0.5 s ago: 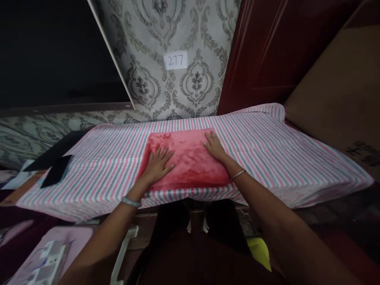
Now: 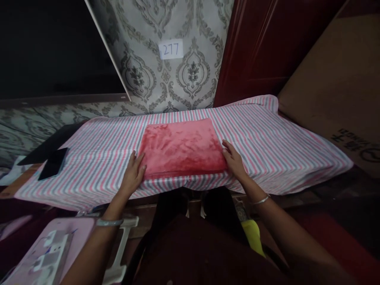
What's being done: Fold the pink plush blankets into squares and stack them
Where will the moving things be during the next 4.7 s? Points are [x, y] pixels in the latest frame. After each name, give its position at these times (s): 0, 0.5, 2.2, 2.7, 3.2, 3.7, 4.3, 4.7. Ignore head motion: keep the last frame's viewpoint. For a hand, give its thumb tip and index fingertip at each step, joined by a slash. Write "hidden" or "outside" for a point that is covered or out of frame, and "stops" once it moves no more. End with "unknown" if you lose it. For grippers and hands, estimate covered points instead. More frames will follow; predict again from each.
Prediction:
left hand: [146, 166]/[144, 155] [140, 177]/[148, 161] [152, 119]/[148, 118] [170, 128]/[166, 127] [170, 127]/[166, 128] [181, 130]/[180, 124] [182, 134]/[180, 128] [182, 134]/[181, 127]
right hand: [222, 150]/[221, 141] [218, 171]/[211, 155] [205, 115]/[207, 115] [193, 122]/[194, 125] [194, 122]/[194, 125] [186, 127]/[182, 123] [186, 131]/[183, 126] [186, 131]/[184, 126]

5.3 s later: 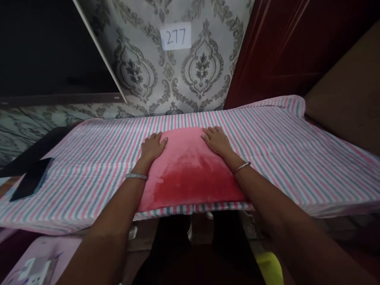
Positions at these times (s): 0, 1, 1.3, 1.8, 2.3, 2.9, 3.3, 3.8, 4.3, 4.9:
left hand: [166, 139]/[161, 132] [194, 179]/[189, 159] unknown
right hand: [202, 135]/[202, 130] [202, 173]/[201, 157] [202, 172]/[201, 157] [205, 172]/[203, 158] [226, 178]/[222, 160] [225, 176]/[221, 160] [196, 175]/[187, 164] [183, 141]/[183, 131] [184, 142]/[184, 131] [168, 161]/[160, 151]

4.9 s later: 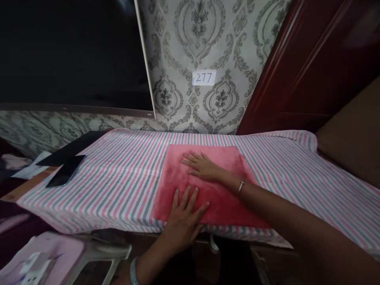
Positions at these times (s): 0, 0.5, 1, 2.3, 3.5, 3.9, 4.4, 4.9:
left hand: [201, 222]/[209, 202] [203, 225]/[209, 202] [195, 216]/[197, 193] [178, 201]/[181, 185] [242, 227]/[251, 205] [246, 229]/[253, 207] [223, 220]/[225, 197] [225, 224]/[226, 198]
right hand: [186, 172]/[179, 162] [187, 155]/[186, 148] [179, 162]/[176, 153] [171, 154]/[169, 143] [215, 154]/[211, 147] [216, 153]/[213, 144] [207, 174]/[198, 165] [197, 155]/[196, 148]

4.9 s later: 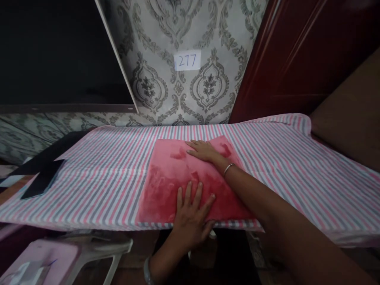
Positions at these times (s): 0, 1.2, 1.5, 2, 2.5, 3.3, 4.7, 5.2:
left hand: [214, 221]/[214, 194] [187, 210]/[185, 189] [191, 211]/[186, 189] [177, 208]/[173, 188] [177, 209]/[171, 189] [172, 202]/[169, 184] [145, 184]/[148, 181] [151, 191]/[156, 176]
right hand: [186, 151]/[185, 142] [169, 154]/[169, 145] [169, 155]/[170, 145] [160, 166]/[157, 154] [152, 159]/[153, 152] [190, 161]/[189, 148] [248, 177]/[240, 166] [242, 184]/[245, 161]

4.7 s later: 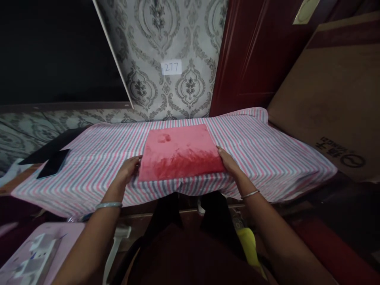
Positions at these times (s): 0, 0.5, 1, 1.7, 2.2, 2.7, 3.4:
pink plush blanket: [180, 151] [179, 150] [180, 152] [180, 142] [174, 125] [177, 148] [178, 151]
left hand: [143, 157]/[145, 158] [148, 158]/[151, 152] [148, 158]/[149, 147] [144, 136]/[144, 138] [134, 110]/[136, 116] [150, 134]/[147, 137] [166, 135]/[161, 130]
right hand: [217, 148]/[214, 144] [211, 151]/[216, 139] [211, 151]/[212, 140] [203, 135]/[199, 132] [206, 112]/[202, 112] [203, 135]/[199, 138] [188, 132]/[191, 128]

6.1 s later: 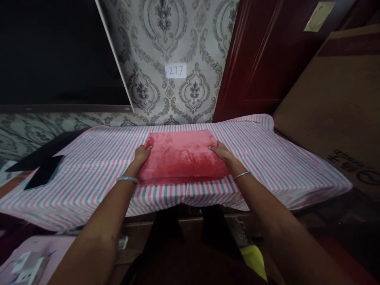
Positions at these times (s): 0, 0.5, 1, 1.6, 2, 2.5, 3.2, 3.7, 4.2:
right hand: [206, 147]/[207, 144] [212, 154]/[208, 155] [214, 158]/[213, 153] [191, 132]/[192, 136] [193, 134]/[192, 138] [193, 134]/[193, 138] [192, 135]/[193, 130] [195, 155]/[194, 146] unknown

